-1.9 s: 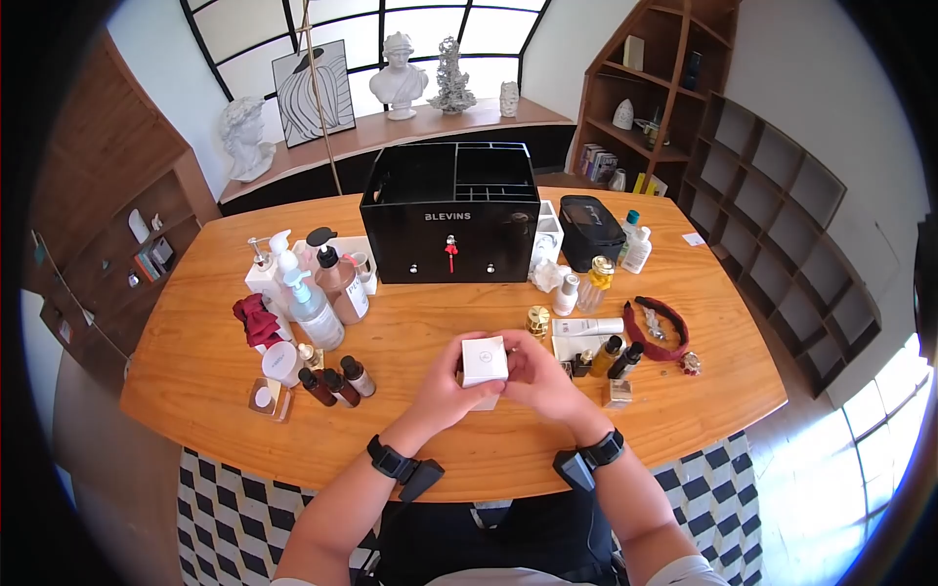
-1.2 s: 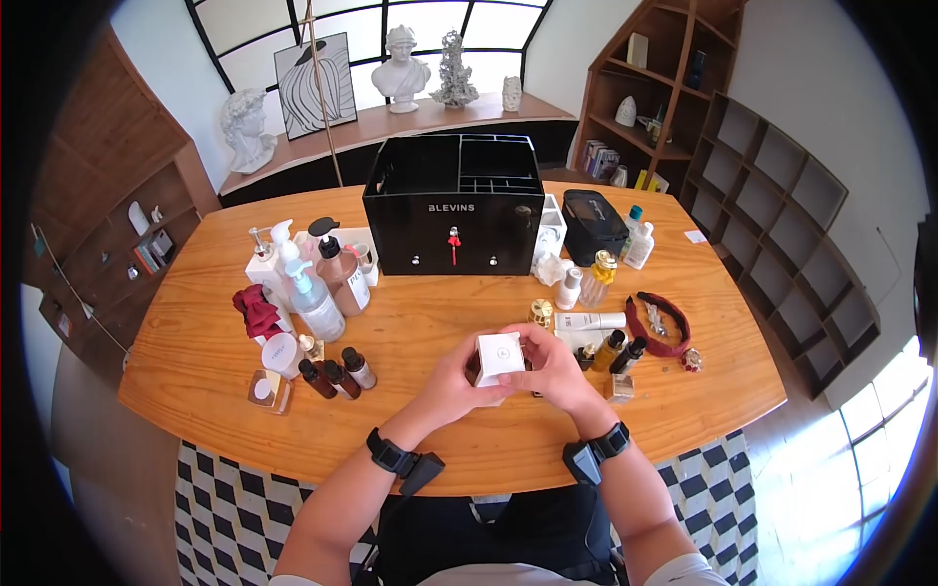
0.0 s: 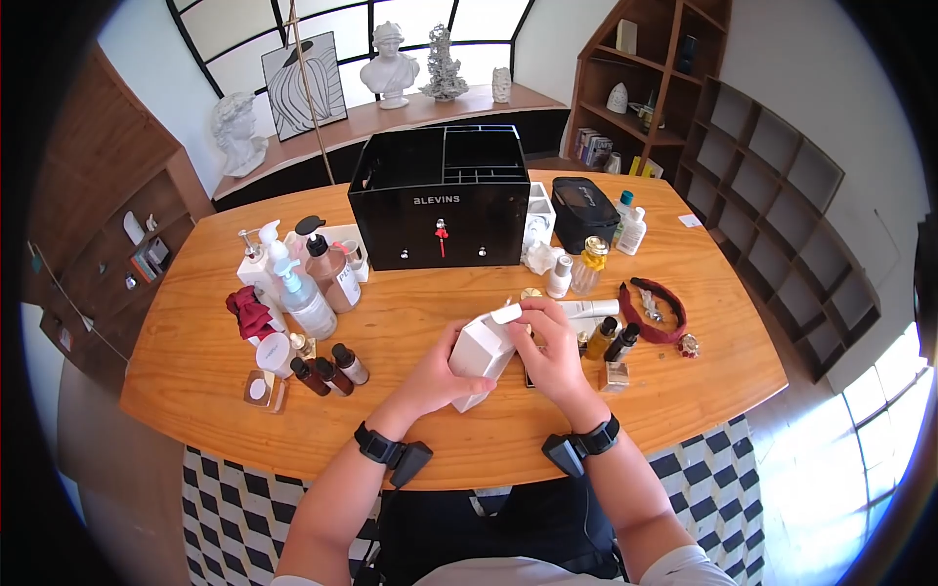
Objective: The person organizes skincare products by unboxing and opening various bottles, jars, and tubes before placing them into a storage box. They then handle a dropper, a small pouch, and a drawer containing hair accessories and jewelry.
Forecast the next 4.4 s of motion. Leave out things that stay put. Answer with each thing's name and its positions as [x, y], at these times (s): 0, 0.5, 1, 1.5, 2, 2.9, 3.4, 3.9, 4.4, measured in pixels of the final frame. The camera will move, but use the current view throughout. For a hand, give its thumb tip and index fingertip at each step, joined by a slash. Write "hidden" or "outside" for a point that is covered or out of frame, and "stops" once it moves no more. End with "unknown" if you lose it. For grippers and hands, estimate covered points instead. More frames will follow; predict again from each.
white cardboard product box: [481, 356] [485, 339] [480, 331] [471, 346] [471, 350] [466, 348] [471, 349] [480, 347] [468, 339]
black outer bottle cap: hidden hidden hidden hidden hidden hidden [474, 335] [489, 341] [493, 345]
left hand: [492, 376]/[483, 328] [476, 345]/[472, 317] [480, 364]/[468, 321] [482, 365]/[453, 313] [465, 360]/[462, 333] [468, 355]/[451, 320] [436, 347]/[441, 301] [479, 369]/[468, 329] [440, 347]/[455, 324]
right hand: [514, 331]/[512, 323] [517, 330]/[514, 317] [513, 337]/[501, 319] [494, 345]/[501, 318] [488, 350]/[495, 319] [486, 354]/[486, 324] [493, 346]/[502, 342] [499, 350]/[510, 322] [492, 362]/[499, 336]

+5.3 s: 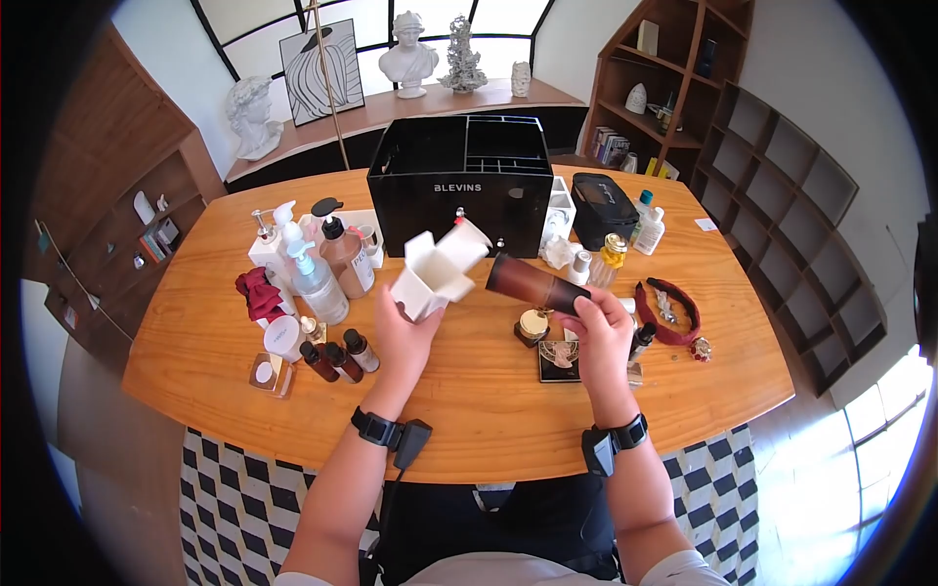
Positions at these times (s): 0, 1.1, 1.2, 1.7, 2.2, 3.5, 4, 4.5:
brown gradient bottle: [525, 281] [521, 282] [517, 285] [483, 336] [488, 356] [489, 361] [487, 373] [494, 365]
black outer bottle cap: [569, 299] [565, 301] [560, 299] [522, 327] [519, 337] hidden hidden hidden
left hand: [441, 311]/[402, 275] [407, 298]/[378, 295] [424, 313]/[393, 308] [493, 351]/[482, 315] [495, 374]/[490, 350] [510, 385]/[512, 352] [500, 399]/[508, 385] [512, 389]/[511, 374]
right hand: [579, 298]/[576, 290] [573, 298]/[571, 292] [568, 300]/[569, 292] [527, 328]/[532, 315] [512, 341]/[522, 323] [503, 347]/[510, 340] [509, 353]/[499, 334] [509, 348]/[503, 318]

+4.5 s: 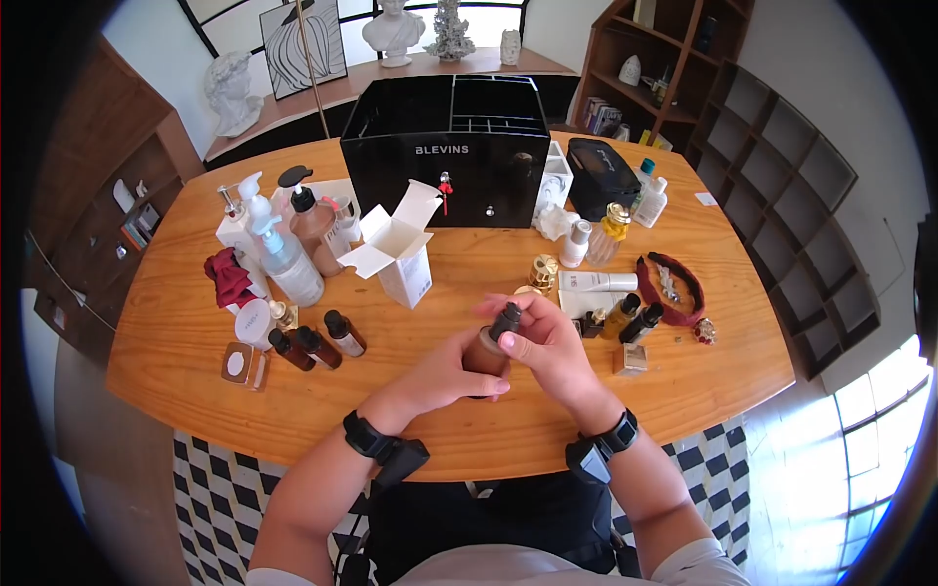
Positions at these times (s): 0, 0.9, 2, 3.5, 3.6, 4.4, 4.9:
brown gradient bottle: [485, 353] [471, 329] [472, 325] hidden [472, 326] stops
black pump top with dip tube: [507, 319] [489, 293] [528, 285] stops
left hand: [507, 381]/[505, 363] [501, 347]/[482, 322] [496, 346]/[479, 309] unknown
right hand: [503, 335]/[495, 298] [487, 306]/[487, 286] [525, 296]/[529, 272] [534, 291]/[540, 267] stops

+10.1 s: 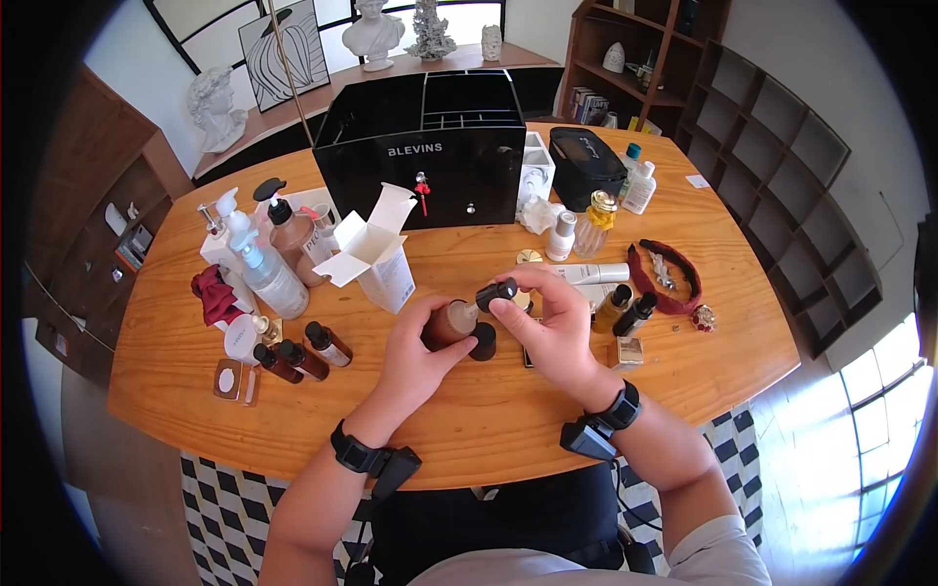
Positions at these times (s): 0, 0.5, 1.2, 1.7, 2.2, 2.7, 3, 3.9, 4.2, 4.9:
black pump top with dip tube: [495, 294] [516, 278] [490, 294] [513, 276] [494, 290] [507, 278] [492, 290] [495, 288] [510, 277] [509, 271]
right hand: [496, 305]/[502, 282] [512, 288]/[518, 270] [489, 306]/[494, 282] [511, 285]/[516, 265] [492, 301]/[499, 280] [507, 287]/[511, 268] [492, 301]/[496, 278] [497, 302]/[498, 277] [509, 289]/[513, 265] [511, 279]/[513, 259]

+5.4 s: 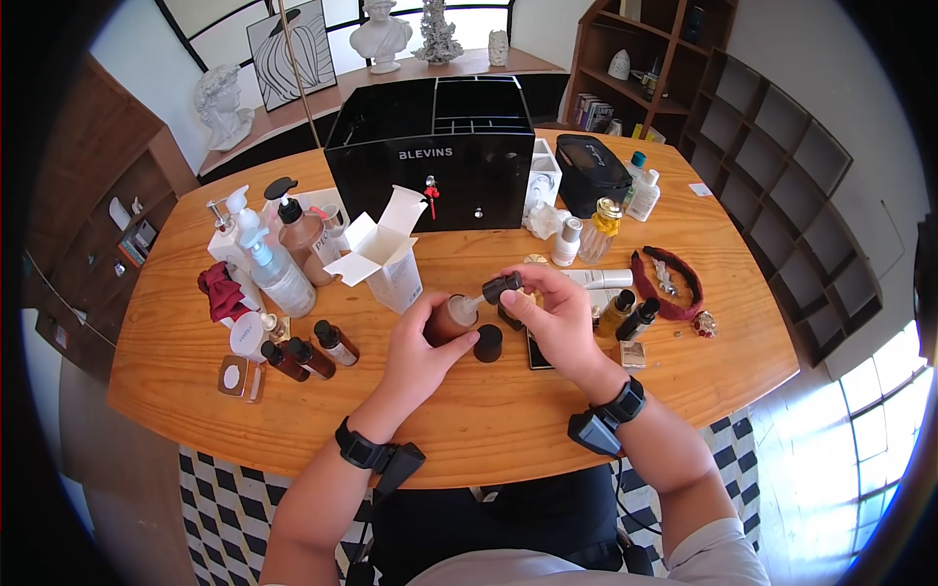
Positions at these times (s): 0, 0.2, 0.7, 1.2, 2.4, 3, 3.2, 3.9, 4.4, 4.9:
black pump top with dip tube: [501, 287] [515, 274] [510, 283] [510, 282] [509, 285] [508, 286] [513, 280] [512, 282] [510, 284] [521, 273]
right hand: [505, 294]/[505, 272] [517, 283]/[516, 261] [511, 290]/[513, 271] [513, 291]/[513, 268] [516, 295]/[526, 273] [515, 295]/[524, 274] [520, 288]/[530, 270] [522, 287]/[530, 270] [520, 287]/[527, 272] [533, 275]/[538, 262]

